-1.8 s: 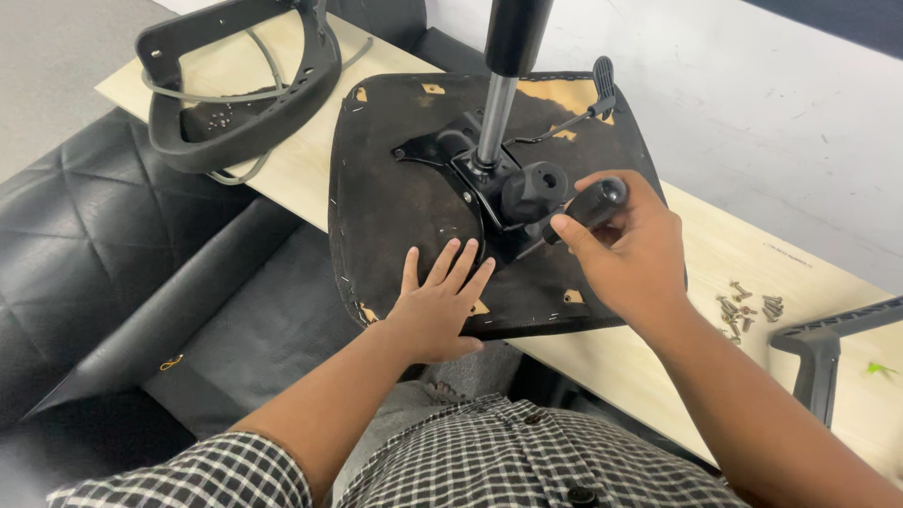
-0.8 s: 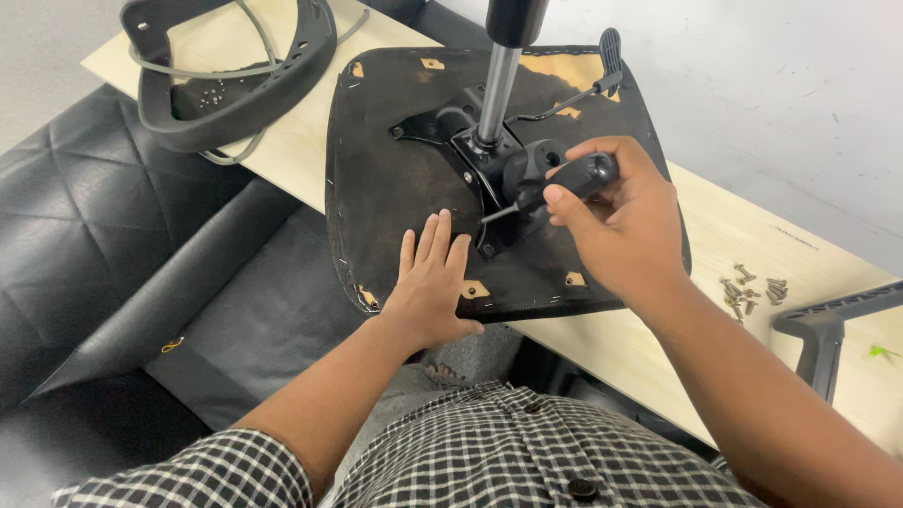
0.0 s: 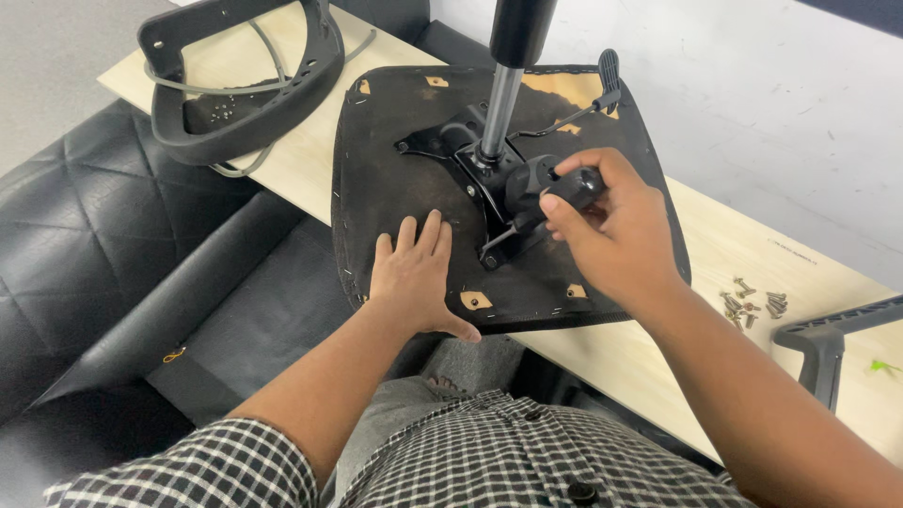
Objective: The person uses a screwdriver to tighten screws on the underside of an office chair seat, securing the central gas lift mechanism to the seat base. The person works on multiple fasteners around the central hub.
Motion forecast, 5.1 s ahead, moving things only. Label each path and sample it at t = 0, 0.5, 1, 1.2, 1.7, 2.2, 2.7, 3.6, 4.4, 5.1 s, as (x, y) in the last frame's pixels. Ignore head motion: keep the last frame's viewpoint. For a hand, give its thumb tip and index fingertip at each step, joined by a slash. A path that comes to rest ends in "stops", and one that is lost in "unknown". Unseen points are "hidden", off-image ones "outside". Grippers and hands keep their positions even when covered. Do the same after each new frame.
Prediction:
black-handled screwdriver: (547, 207) (563, 224) (562, 240) (564, 240) (561, 247) (543, 234) (511, 231) (520, 222) stops
left hand: (469, 349)/(439, 227) (493, 337)/(493, 241) (478, 341)/(492, 261) (477, 343)/(488, 265) (480, 342)/(486, 261) (482, 344)/(487, 262) (481, 344)/(485, 263) (482, 347)/(484, 266) (482, 340)/(484, 263) (496, 263)/(498, 256)
right hand: (550, 199)/(562, 172) (564, 221)/(578, 189) (569, 241)/(577, 216) (574, 243)/(583, 218) (562, 250)/(574, 225) (570, 236)/(561, 208) (523, 203)/(528, 199) (539, 189)/(544, 181) (549, 213)/(527, 184) (562, 223)/(524, 194)

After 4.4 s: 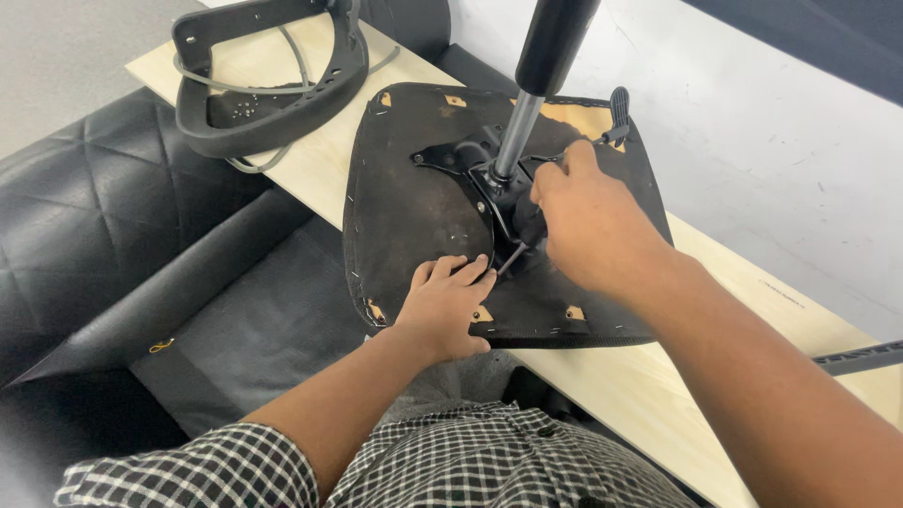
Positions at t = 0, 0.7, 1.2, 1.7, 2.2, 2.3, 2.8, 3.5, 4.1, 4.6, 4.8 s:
black-handled screwdriver: (532, 236) (530, 242) (515, 254) (527, 241) (525, 241) (525, 241) (534, 244) (529, 242) (540, 234) stops
left hand: (481, 350)/(490, 275) (501, 276)/(503, 269) (498, 280)/(494, 280) (500, 282)/(502, 263) (509, 281)/(487, 284) (510, 281)/(486, 285) (517, 318)/(485, 285) (514, 320)/(484, 281) (525, 310)/(477, 285) (521, 325)/(476, 289) (512, 328)/(471, 291)
right hand: (561, 232)/(542, 202) (573, 243)/(539, 212) (547, 248)/(540, 214) (568, 239)/(546, 209) (563, 232)/(540, 207) (562, 236)/(538, 214) (547, 221)/(549, 217) (552, 226)/(547, 207) (553, 214)/(560, 203) (565, 220)/(555, 210) (553, 206)/(564, 204)

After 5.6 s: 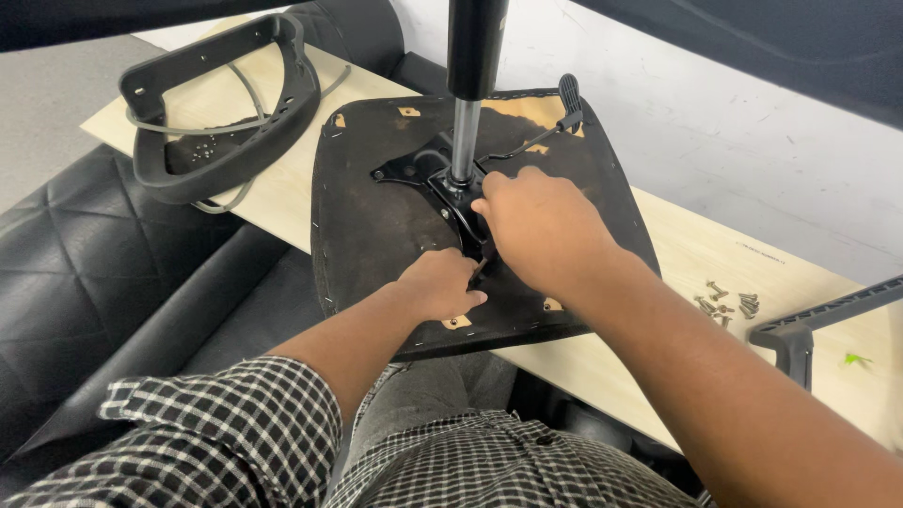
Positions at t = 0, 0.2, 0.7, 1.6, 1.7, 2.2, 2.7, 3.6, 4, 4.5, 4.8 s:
black-handled screwdriver: (488, 251) (488, 247) (478, 252) (496, 246) (498, 249) (480, 249) (485, 248) (494, 246) (489, 240) (482, 255) (490, 233)
left hand: (481, 300)/(464, 282) (481, 300)/(465, 280) (481, 297)/(463, 277) (477, 277)/(465, 285) (477, 278)/(465, 288) (488, 292)/(467, 280) (480, 326)/(466, 279) (488, 338)/(464, 276) (491, 330)/(463, 272) (486, 284)/(468, 277) (484, 278)/(465, 282)
right hand: (486, 212)/(507, 205) (511, 236)/(487, 215) (477, 229)/(490, 215) (523, 243)/(520, 219) (509, 227)/(521, 217) (493, 225)/(501, 207) (489, 262)/(480, 234) (525, 241)/(506, 219) (521, 238)/(491, 217) (488, 235)/(522, 218) (528, 228)/(505, 202)

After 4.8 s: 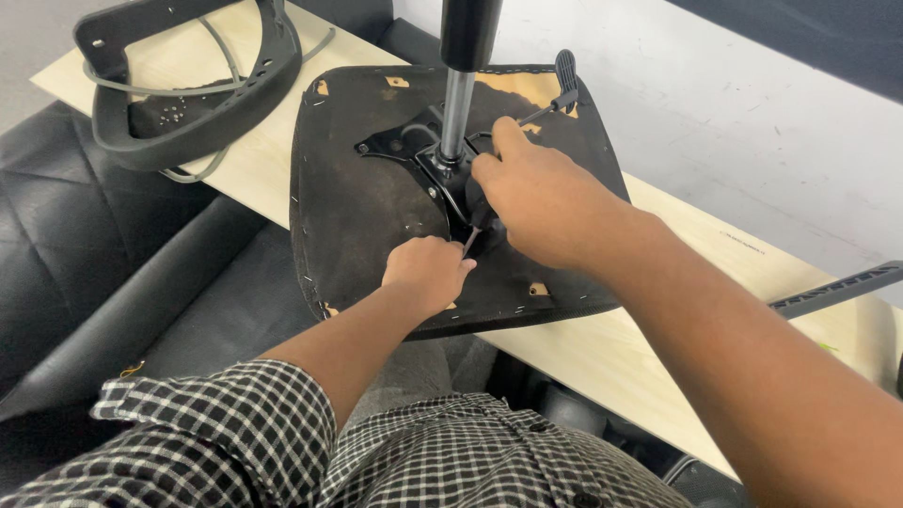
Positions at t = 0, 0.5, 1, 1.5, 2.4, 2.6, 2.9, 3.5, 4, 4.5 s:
black-handled screwdriver: (481, 216) (467, 233) (469, 223) (474, 223) (470, 233) (470, 235) (472, 232) (539, 246) (546, 287) (551, 234)
left hand: (473, 262)/(453, 266) (470, 259)/(454, 262) (467, 259)/(451, 264) (466, 258)/(449, 266) (467, 259)/(451, 266) (466, 261)/(450, 268) (467, 260)/(454, 265) (466, 265)/(449, 264) (481, 276)/(464, 234) (519, 259)/(500, 255)
right hand: (522, 212)/(499, 184) (489, 220)/(467, 198) (490, 206)/(476, 186) (511, 218)/(491, 191) (478, 203)/(480, 176) (467, 193)/(495, 177) (475, 197)/(493, 185) (542, 251)/(564, 243) (567, 283)/(574, 307) (590, 215)/(591, 224)

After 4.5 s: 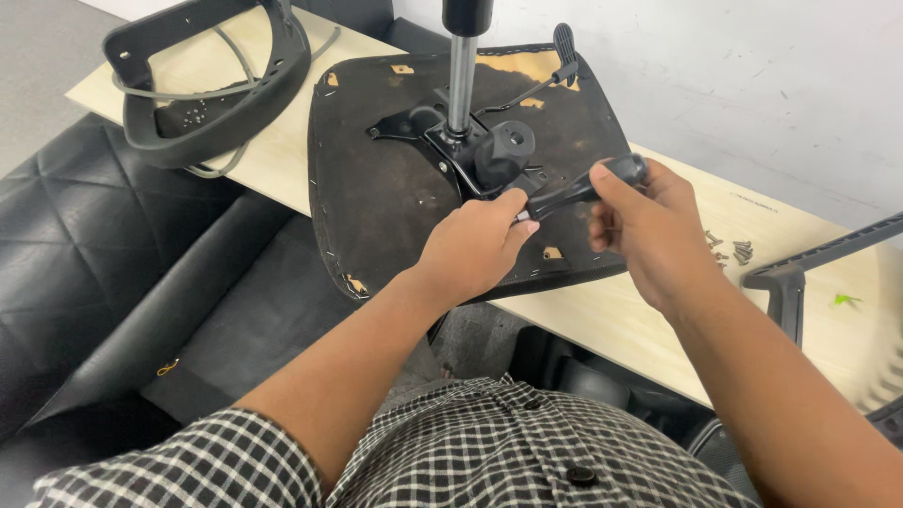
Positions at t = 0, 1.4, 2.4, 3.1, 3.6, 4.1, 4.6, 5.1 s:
black-handled screwdriver: (562, 196) (568, 168) (548, 164) (584, 130) (551, 166) (525, 195) (598, 176) (631, 109)
round black tension knob: (504, 150) (504, 150) (504, 150) (504, 150) (504, 150) (504, 150) (528, 150) (509, 144)
left hand: (532, 224)/(513, 223) (503, 251)/(505, 233) (477, 262)/(484, 233) (474, 260)/(481, 233) (474, 262)/(480, 236) (474, 153)/(485, 177) (542, 176)/(530, 141) (513, 172)/(519, 123)
right hand: (598, 172)/(600, 182) (579, 204)/(585, 185) (583, 199)/(574, 208) (583, 208)/(582, 217) (581, 191)/(586, 199) (537, 232)/(561, 249) (574, 179)/(590, 168) (617, 105)/(660, 80)

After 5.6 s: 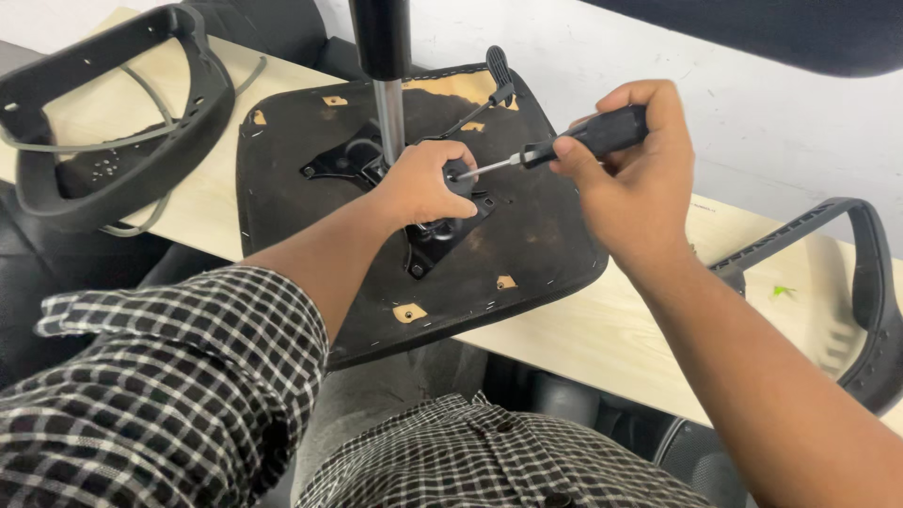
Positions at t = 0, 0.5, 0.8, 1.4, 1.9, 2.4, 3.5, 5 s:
black-handled screwdriver: (557, 147) (551, 151) (550, 153) (565, 162) (545, 153) (358, 214) (348, 207) (346, 214)
round black tension knob: (456, 176) (458, 169) (459, 161) (461, 180) (450, 189) (440, 198) (459, 183) (438, 201)
left hand: (468, 210)/(467, 176) (473, 186)/(466, 175) (475, 177)/(465, 165) (486, 203)/(473, 169) (491, 181)/(482, 183) (355, 249)/(350, 280) (394, 268)/(358, 271) (385, 259)/(357, 277)
right hand: (563, 136)/(601, 107) (562, 146)/(592, 148) (568, 156)/(592, 151) (608, 146)/(606, 153) (602, 109)/(586, 127) (433, 218)/(461, 174) (435, 187)/(452, 175) (433, 227)/(434, 191)

